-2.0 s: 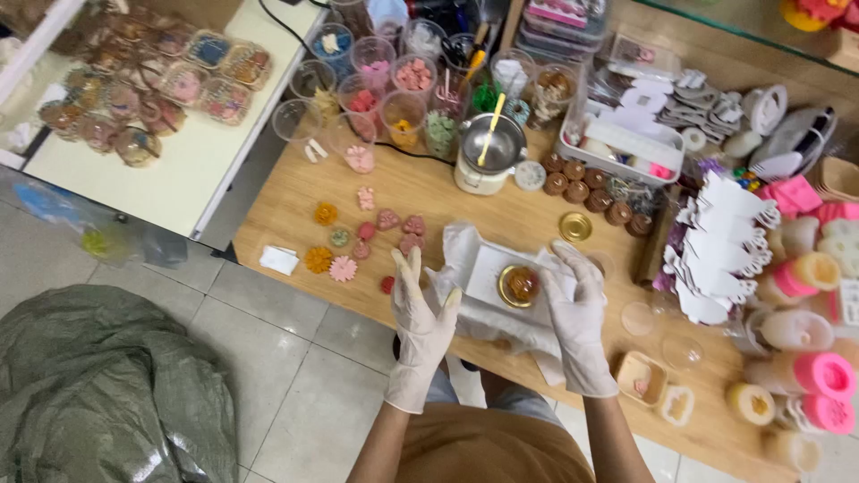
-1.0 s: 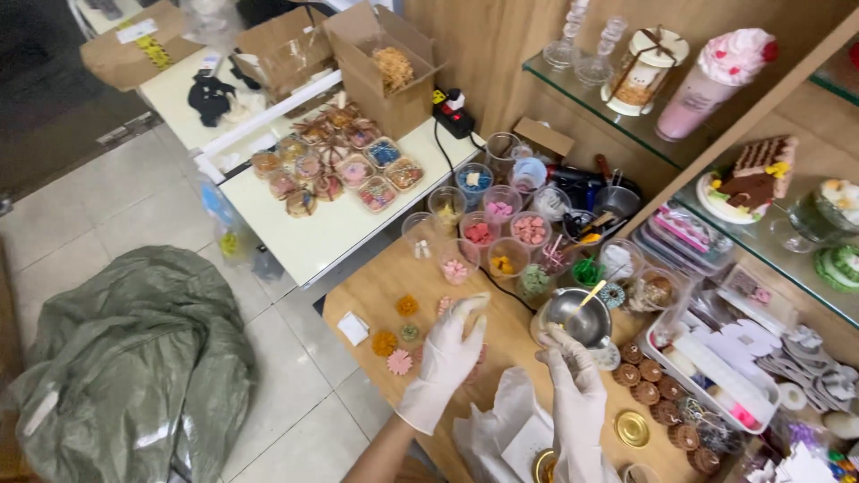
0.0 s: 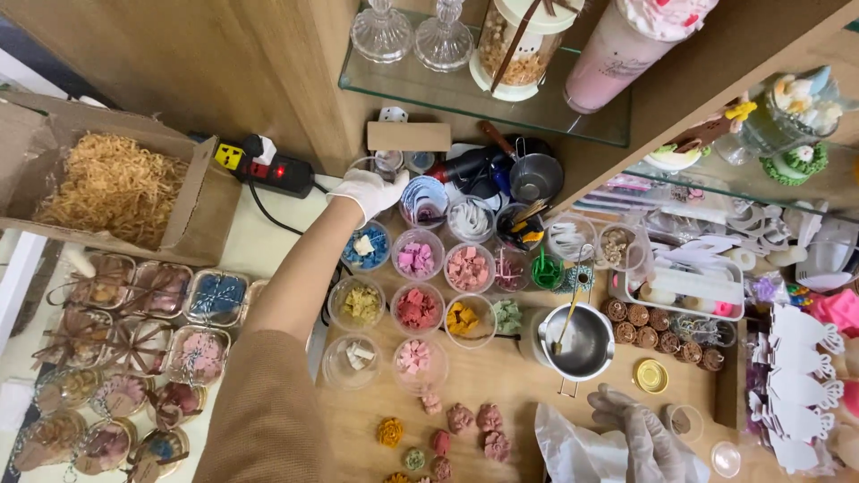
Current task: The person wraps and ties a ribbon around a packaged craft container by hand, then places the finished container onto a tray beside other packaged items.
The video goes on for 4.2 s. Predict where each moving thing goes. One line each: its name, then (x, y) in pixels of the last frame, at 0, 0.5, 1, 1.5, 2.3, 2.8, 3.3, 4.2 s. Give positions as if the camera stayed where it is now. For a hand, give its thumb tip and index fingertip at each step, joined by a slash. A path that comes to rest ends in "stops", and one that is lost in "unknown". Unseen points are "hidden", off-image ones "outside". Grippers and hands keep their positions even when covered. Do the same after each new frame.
brown ribbon: hidden (399, 154) (468, 166) (624, 193) (736, 169) (833, 367) outside outside
left hand: (403, 177)/(388, 173) (397, 134)/(373, 143) unknown
right hand: (638, 415)/(613, 399) (616, 412)/(593, 391) (611, 384)/(605, 355) (534, 152)/(524, 125) unknown

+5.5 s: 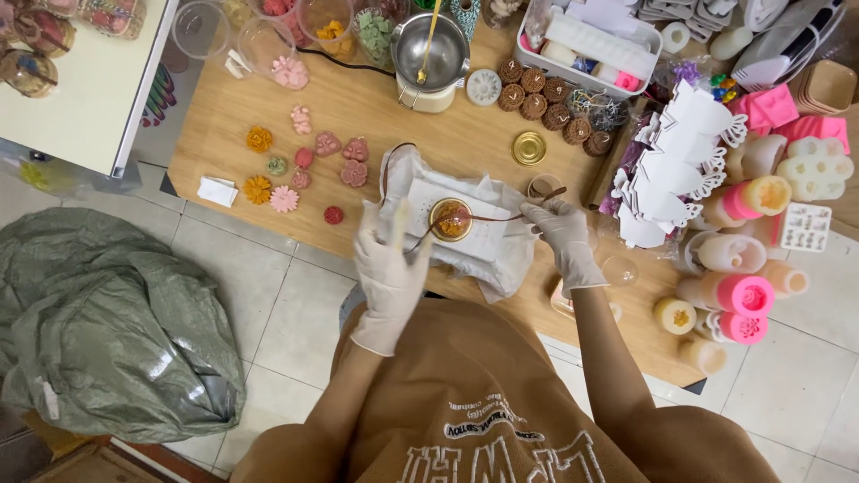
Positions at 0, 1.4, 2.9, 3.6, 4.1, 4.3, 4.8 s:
clear domed container with gold base: (451, 219) (454, 208) outside outside outside outside outside
brown ribbon: (481, 219) (497, 181) (591, 27) outside outside outside outside
left hand: (431, 243)/(401, 203) (483, 254)/(465, 203) outside outside outside outside outside
right hand: (526, 206)/(530, 207) (479, 232)/(472, 202) (638, 28)/outside outside outside outside outside

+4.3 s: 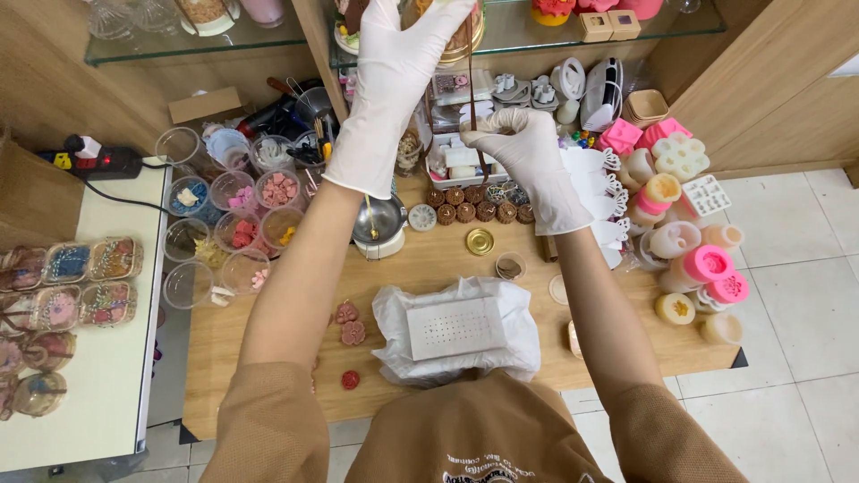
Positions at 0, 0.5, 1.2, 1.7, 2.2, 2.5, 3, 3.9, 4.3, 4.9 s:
clear domed container with gold base: (447, 27) (447, 19) (450, 25) (470, 65) (468, 78) (465, 90) (474, 96) (481, 112) (483, 88) (457, 102)
brown ribbon: (471, 83) (470, 84) (472, 95) (487, 127) (487, 123) (484, 133) (473, 145) (478, 141) (476, 129) (462, 140)
left hand: (464, 3)/outside outside (465, 19)/outside (485, 52)/(475, 22) (474, 42)/(472, 24) (480, 60)/(475, 43) (491, 87)/(478, 27) (489, 99)/(484, 18) (485, 61)/(493, 26) (463, 86)/(462, 55)
right hand: (468, 137)/(472, 133) (462, 149)/(466, 146) (473, 141)/(479, 108) (488, 80)/(498, 9) (496, 70)/(508, 8) (486, 91)/(487, 37) (481, 119)/(489, 44) (500, 98)/(491, 73) (473, 127)/(462, 127) (462, 173)/(452, 167)

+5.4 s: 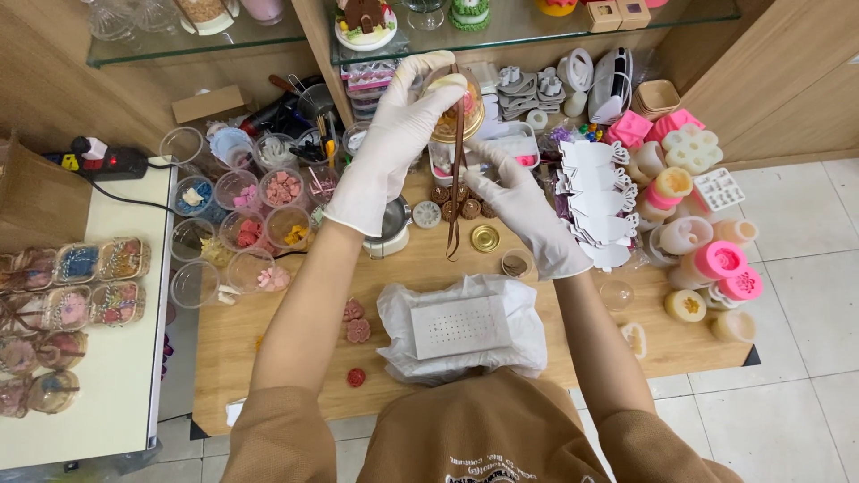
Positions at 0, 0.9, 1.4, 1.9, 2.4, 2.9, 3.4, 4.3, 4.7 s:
clear domed container with gold base: (451, 109) (456, 108) (471, 122) (467, 127) (458, 117) (458, 121) (465, 135) (477, 151) (482, 176)
brown ribbon: (458, 145) (472, 134) (481, 139) (478, 141) (470, 133) (465, 138) (475, 155) (484, 168) (485, 195)
left hand: (462, 90)/(453, 63) (465, 90)/(453, 65) (473, 104)/(470, 77) (467, 109)/(463, 81) (458, 95)/(451, 78) (454, 95)/(450, 78) (471, 122)/(458, 82) (477, 140)/(480, 127) (479, 160)/(492, 162)
right hand: (467, 178)/(466, 147) (480, 155)/(476, 150) (473, 143)/(467, 136) (458, 147)/(461, 134) (465, 149)/(470, 120) (477, 155)/(467, 148) (472, 175)/(472, 175) (479, 176)/(475, 166) (484, 177)/(481, 165)

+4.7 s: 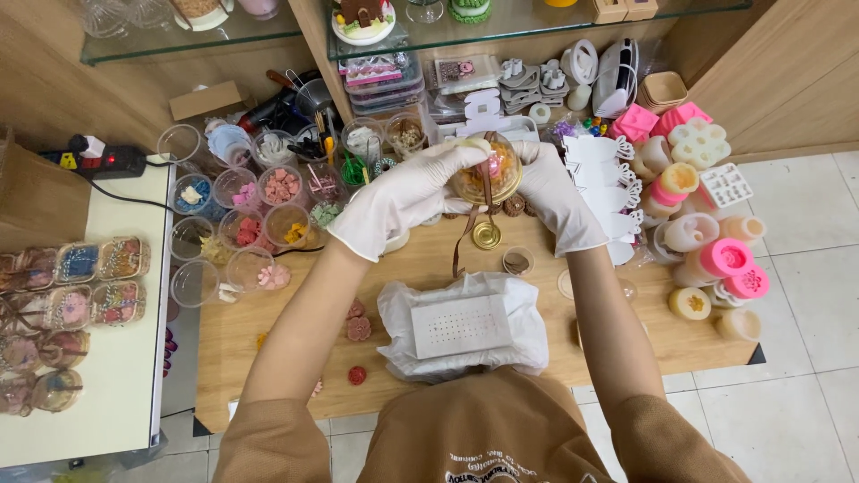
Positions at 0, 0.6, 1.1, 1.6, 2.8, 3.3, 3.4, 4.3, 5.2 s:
clear domed container with gold base: (485, 169) (480, 163) (462, 154) (450, 186) (460, 219) (466, 269) (471, 279) (490, 350) (477, 348)
brown ribbon: (487, 188) (486, 181) (474, 175) (454, 202) (464, 237) (468, 277) (476, 286) (492, 347) (452, 339)
left hand: (481, 152)/(495, 154) (481, 144)/(492, 144) (460, 135)/(466, 131) (447, 173)/(457, 170) (457, 212)/(454, 192) (471, 271)/(460, 243) (477, 283)/(465, 254) (503, 359)/(484, 325) (439, 342)/(429, 323)
right hand: (487, 170)/(484, 158) (497, 154)/(492, 149) (479, 195)/(474, 200) (491, 197)/(488, 199) (489, 231)/(479, 234) (507, 257)/(500, 262) (509, 263)/(502, 267) (501, 355)/(505, 340) (480, 345)/(484, 336)

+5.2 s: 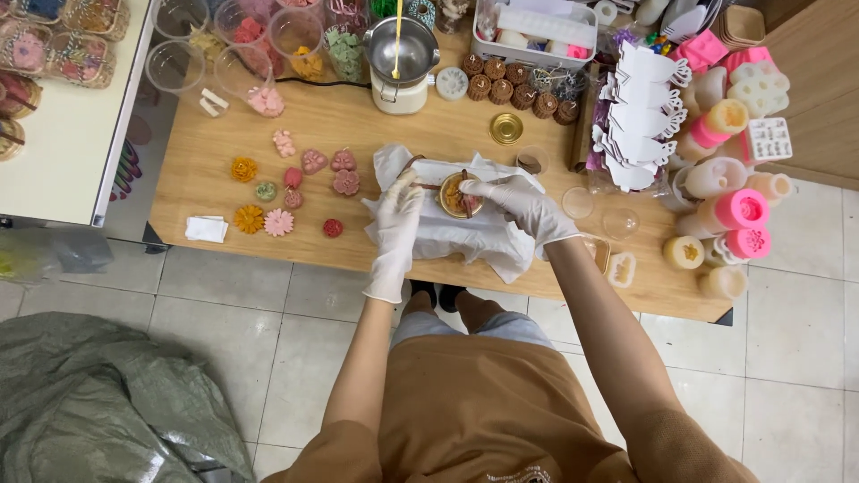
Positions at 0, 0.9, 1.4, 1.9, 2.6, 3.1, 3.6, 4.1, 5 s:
clear domed container with gold base: (460, 196) (464, 187) (464, 190) (464, 192) (471, 191) (470, 192) (470, 192) (469, 191) (465, 217)
brown ribbon: (436, 188) (432, 187) (430, 185) (431, 190) (417, 138) (415, 138) (413, 138) (412, 138) (450, 171)
left hand: (420, 192)/(415, 172) (417, 194)/(408, 181) (414, 185)/(408, 172) (428, 202)/(405, 184) (484, 225)/(474, 157) (481, 228)/(475, 157) (474, 225)/(477, 162) (478, 220)/(468, 163) (474, 243)/(454, 201)
right hand: (466, 187)/(470, 191) (471, 178)/(470, 189) (470, 184)/(467, 185) (468, 185)/(467, 181) (472, 183)/(468, 182) (473, 185)/(471, 187) (474, 190)/(475, 193) (475, 192)/(472, 188) (474, 222)/(474, 226)

